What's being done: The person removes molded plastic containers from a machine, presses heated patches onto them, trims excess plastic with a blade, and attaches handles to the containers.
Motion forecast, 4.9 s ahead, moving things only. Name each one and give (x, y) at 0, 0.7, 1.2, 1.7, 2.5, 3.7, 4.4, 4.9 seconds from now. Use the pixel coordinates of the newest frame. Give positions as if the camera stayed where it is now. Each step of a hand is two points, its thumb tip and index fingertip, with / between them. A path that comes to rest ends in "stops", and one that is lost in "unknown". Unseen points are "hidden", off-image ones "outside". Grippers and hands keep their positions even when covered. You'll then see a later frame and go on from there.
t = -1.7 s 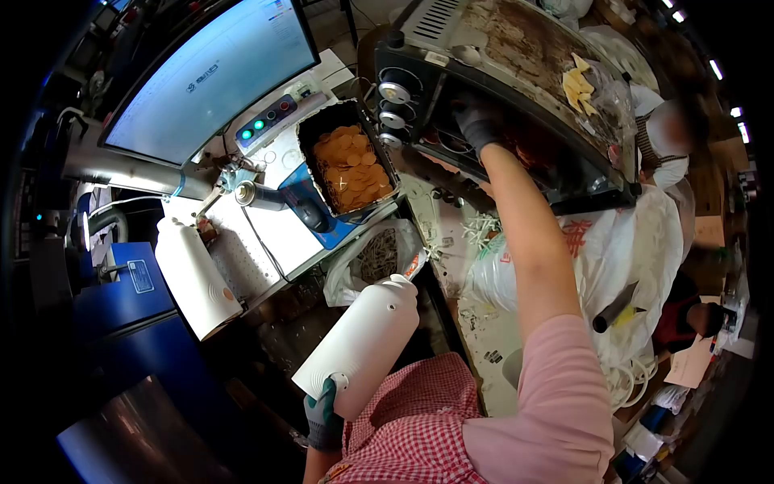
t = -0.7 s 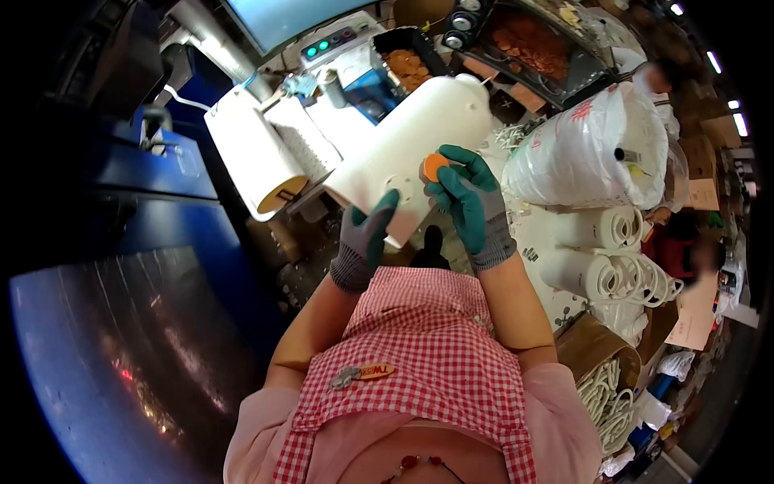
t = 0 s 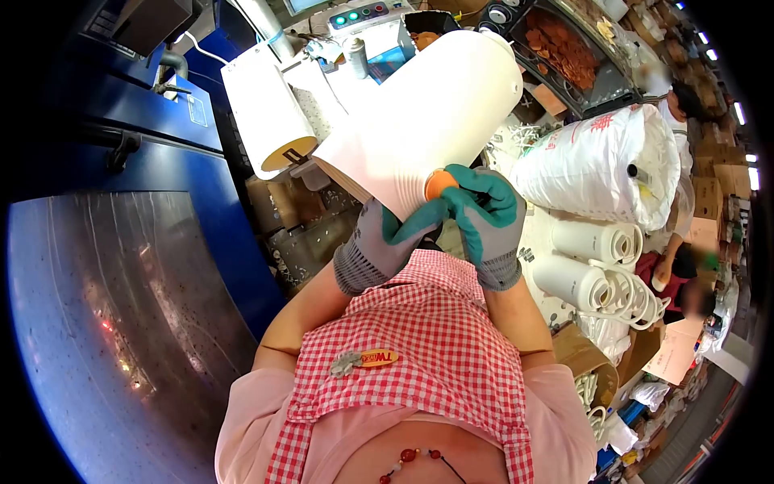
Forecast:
white plastic container: (423, 121) (454, 156) (439, 201) (446, 227) (523, 196) (503, 182) (503, 186) (504, 167)
round orange patch: (440, 185) (453, 198) (441, 228) (418, 246) (485, 217) (453, 221) (464, 223) (444, 199)
yellow-handled knife: (645, 193) (645, 193) (645, 193) (645, 193) (646, 197) (515, 240) (504, 242) (610, 209)
left hand: (435, 224)/(424, 188) (450, 223)/(449, 206) (420, 246)/(421, 233) (417, 250)/(416, 242) (487, 220)/(481, 208) (445, 237)/(443, 230) (468, 233)/(451, 214) (443, 202)/(435, 176)
right hand: (453, 197)/(460, 176) (466, 210)/(463, 188) (450, 244)/(448, 226) (426, 253)/(434, 239) (649, 182)/(651, 192) (517, 253)/(516, 220) (531, 270)/(524, 241) (653, 157)/(660, 150)

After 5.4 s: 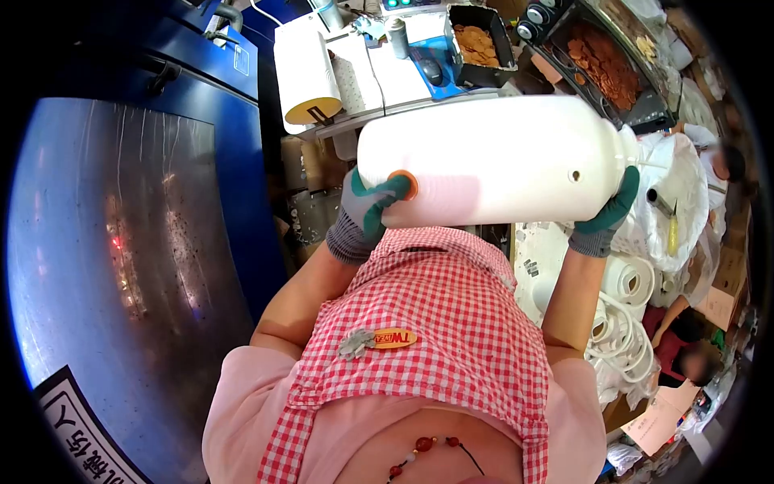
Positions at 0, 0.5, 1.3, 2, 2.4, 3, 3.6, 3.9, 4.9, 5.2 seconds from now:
white plastic container: (493, 161) (472, 176) (466, 192) (418, 116) (414, 112) (301, 55) (297, 57) (304, 68) stops
white plastic container: (306, 73) (306, 73) (306, 73) (306, 73) (300, 69) (292, 198) (304, 187) (312, 194) (314, 196) (321, 193)
round orange patch: (403, 185) (387, 202) (381, 214) hidden hidden hidden hidden hidden hidden hidden
left hand: (395, 189)/(401, 173) (387, 187)/(395, 182) (384, 216)/(391, 198) (445, 210)/(451, 193) (298, 115)/(286, 105) (303, 257)/(304, 256) (309, 244)/(313, 250) (317, 251)/(319, 252) (319, 253)/(323, 257) (328, 252)/(324, 246)
right hand: (630, 168)/(614, 135) (609, 175)/(599, 150) (567, 164)/(569, 142) (447, 183)/(476, 147) (446, 176)/(452, 169) (327, 82)/(341, 56) (325, 86)/(332, 56) (346, 101)/(346, 74) (344, 95)/(340, 73) (343, 109)/(353, 78)

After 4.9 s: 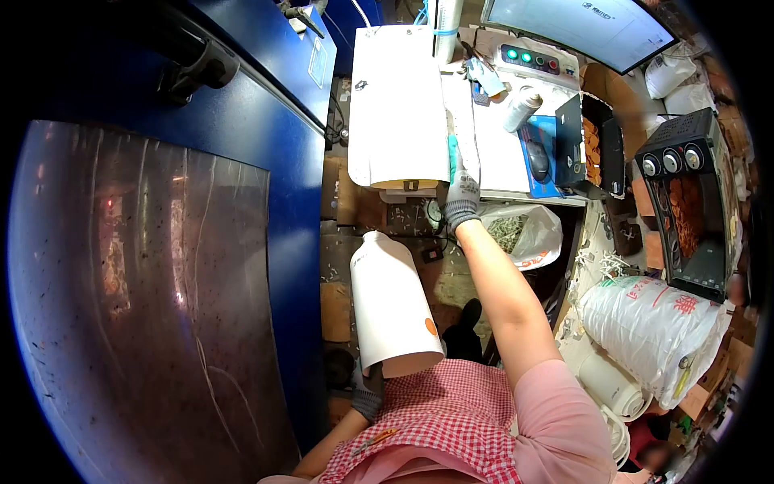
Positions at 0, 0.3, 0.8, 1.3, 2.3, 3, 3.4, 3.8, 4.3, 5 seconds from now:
white plastic container: (394, 306) (403, 304) (540, 322) (544, 361) (651, 291) (650, 289) (650, 289) (646, 287) (663, 351) (601, 402)
yellow-handled knife: (682, 379) (682, 379) (682, 379) (682, 379) (682, 379) (682, 379) (682, 379) (682, 379) (699, 394) (582, 412)
dark metal pipe: (685, 363) (685, 363) (685, 363) (685, 363) (716, 373) (713, 319) (724, 340) (715, 349) (699, 362) (699, 362)
left hand: (377, 360)/(378, 361) (388, 360)/(382, 349) (467, 360)/(476, 329) (556, 298)/(552, 259) (651, 299)/(664, 274) (652, 297)/(660, 268) (651, 297)/(662, 269) (646, 296)/(661, 269) (661, 360)/(685, 335) (579, 429)/(611, 397)
right hand: (452, 172)/(456, 140) (449, 192)/(473, 157) (578, 316)/(559, 303) (602, 353)/(611, 316) unknown

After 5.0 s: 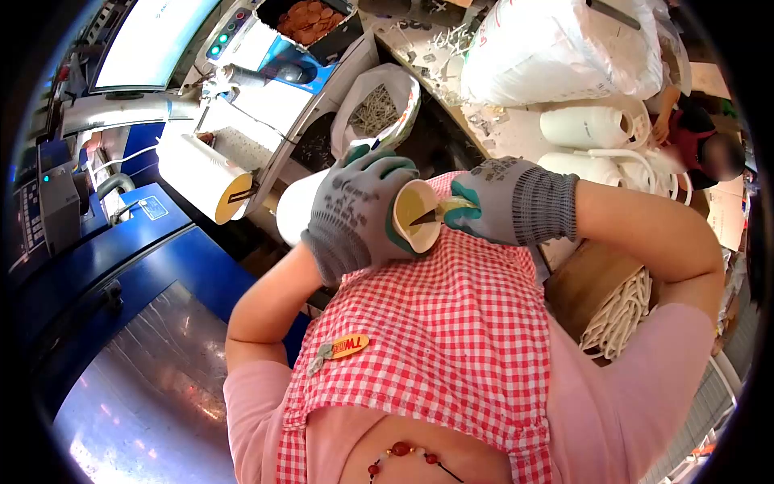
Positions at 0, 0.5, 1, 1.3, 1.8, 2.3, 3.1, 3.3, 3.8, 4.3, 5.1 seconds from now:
white plastic container: (351, 212) (364, 168) (423, 125) (436, 126) (424, 137) (412, 145) (360, 202) (324, 211) (332, 251) (303, 288) (392, 236)
yellow-handled knife: (447, 208) (475, 208) (630, 55) stops
small white plastic handle: hidden hidden hidden hidden hidden hidden hidden hidden (345, 1) (111, 330) hidden
left hand: (417, 238)/(416, 177) (414, 202)/(387, 152) (420, 91)/(393, 65) (440, 92)/(404, 64) (431, 98)/(395, 68) (412, 106)/(376, 78) (363, 144)/(328, 114) (319, 163)/(294, 134) (323, 204)/(292, 175) (279, 257)/(256, 239) (389, 202)/(339, 151)
right hand: (453, 220)/(475, 198) (478, 179)/(466, 194) (626, 8)/(633, 9) outside outside outside (630, 1)/outside outside outside (105, 327)/(98, 325) (368, 179)/(360, 153)

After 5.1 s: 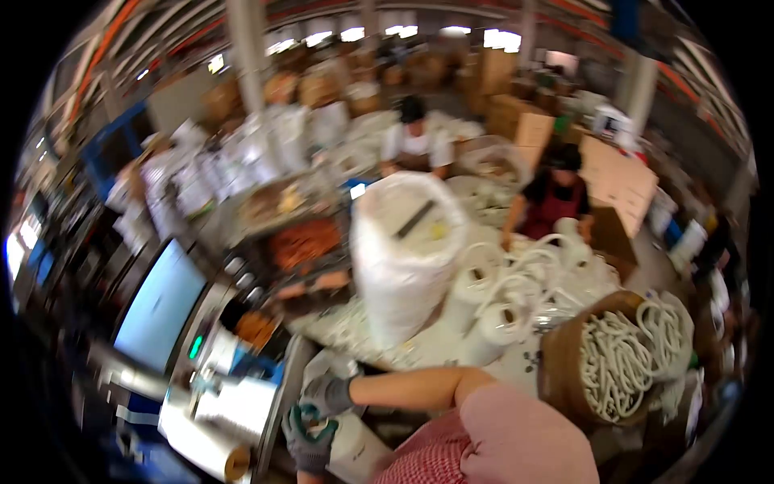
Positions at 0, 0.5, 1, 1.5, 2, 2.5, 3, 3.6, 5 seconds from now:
white plastic container: (351, 448) (440, 391) (418, 411) (420, 427) (571, 397) (604, 412) (597, 395) (511, 421) (450, 435)
large curved white handle: hidden hidden hidden hidden hidden (652, 350) (599, 309) (488, 327) (480, 335)
left hand: (337, 427)/(296, 407) (429, 370)/(414, 366) (389, 372)/(388, 363) (398, 382)/(402, 370) (597, 357)/(601, 348) (636, 346)/(632, 343) (587, 325)/(587, 337) (463, 349)/(472, 366) (465, 427)/(465, 432)
right hand: (319, 418)/(309, 406) (433, 381)/(426, 359) (403, 382)/(407, 367) (408, 398)/(413, 386) (595, 394)/(612, 373) (640, 404)/(652, 385) (630, 394)/(637, 369) (540, 434)/(562, 390) (501, 384)/(490, 368)

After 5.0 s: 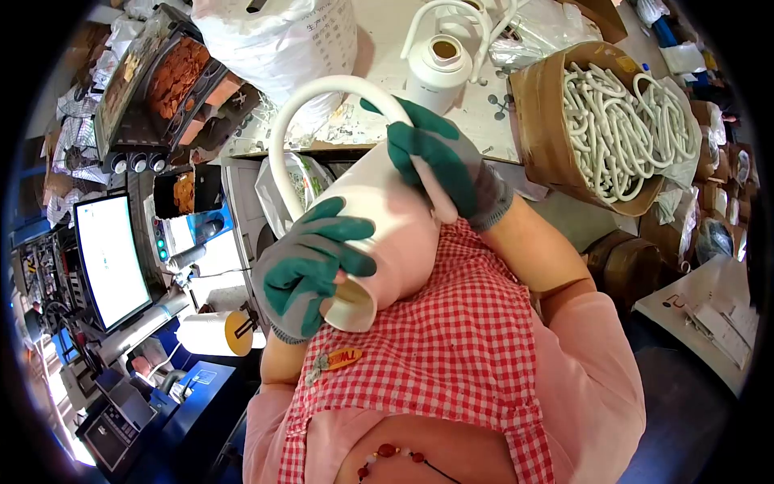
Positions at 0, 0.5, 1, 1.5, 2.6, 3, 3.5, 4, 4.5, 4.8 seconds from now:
white plastic container: (381, 236) (392, 239) (503, 81) outside (445, 21) hidden hidden hidden hidden hidden
white plastic container with handle: (437, 73) (437, 73) (437, 73) outside (371, 30) (371, 30) hidden hidden hidden hidden
large curved white handle: (333, 83) (331, 168) (531, 61) outside hidden hidden hidden hidden hidden hidden
left hand: (330, 270)/(337, 275) (347, 242)/(355, 246) (414, 78)/(424, 109) (356, 5)/(380, 13) (196, 483)/(202, 475) outside outside outside outside outside
right hand: (402, 162)/(381, 134) (414, 189)/(404, 139) (545, 107)/(544, 109) outside (366, 230)/(357, 225) (312, 312)/(312, 309) outside outside outside outside

